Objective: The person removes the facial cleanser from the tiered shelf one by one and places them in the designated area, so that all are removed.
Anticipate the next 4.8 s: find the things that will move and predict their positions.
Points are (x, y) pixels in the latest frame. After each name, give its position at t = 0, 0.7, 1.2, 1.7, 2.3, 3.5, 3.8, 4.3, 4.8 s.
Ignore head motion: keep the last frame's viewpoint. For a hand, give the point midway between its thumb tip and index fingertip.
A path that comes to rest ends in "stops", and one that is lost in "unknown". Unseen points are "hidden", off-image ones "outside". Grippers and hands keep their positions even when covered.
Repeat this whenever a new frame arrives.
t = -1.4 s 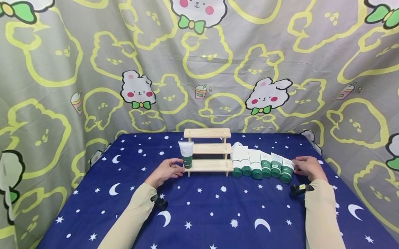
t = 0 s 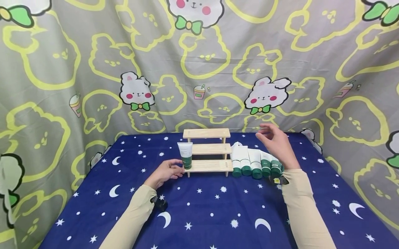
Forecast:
white and green facial cleanser tube: (186, 155) (186, 155) (186, 155) (186, 155) (186, 155) (191, 151) (196, 146) (211, 136) (225, 130)
right hand: (260, 129) (230, 126) (213, 131) (200, 141) (191, 151) (192, 151) (197, 146) (212, 137) (228, 129)

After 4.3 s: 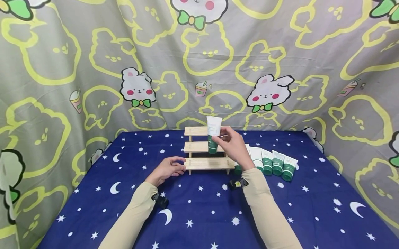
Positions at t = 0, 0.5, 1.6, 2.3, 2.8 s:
white and green facial cleanser tube: (213, 134) (227, 128) (286, 121) (311, 137) (309, 149)
right hand: (214, 135) (230, 128) (290, 122) (318, 136) (319, 146)

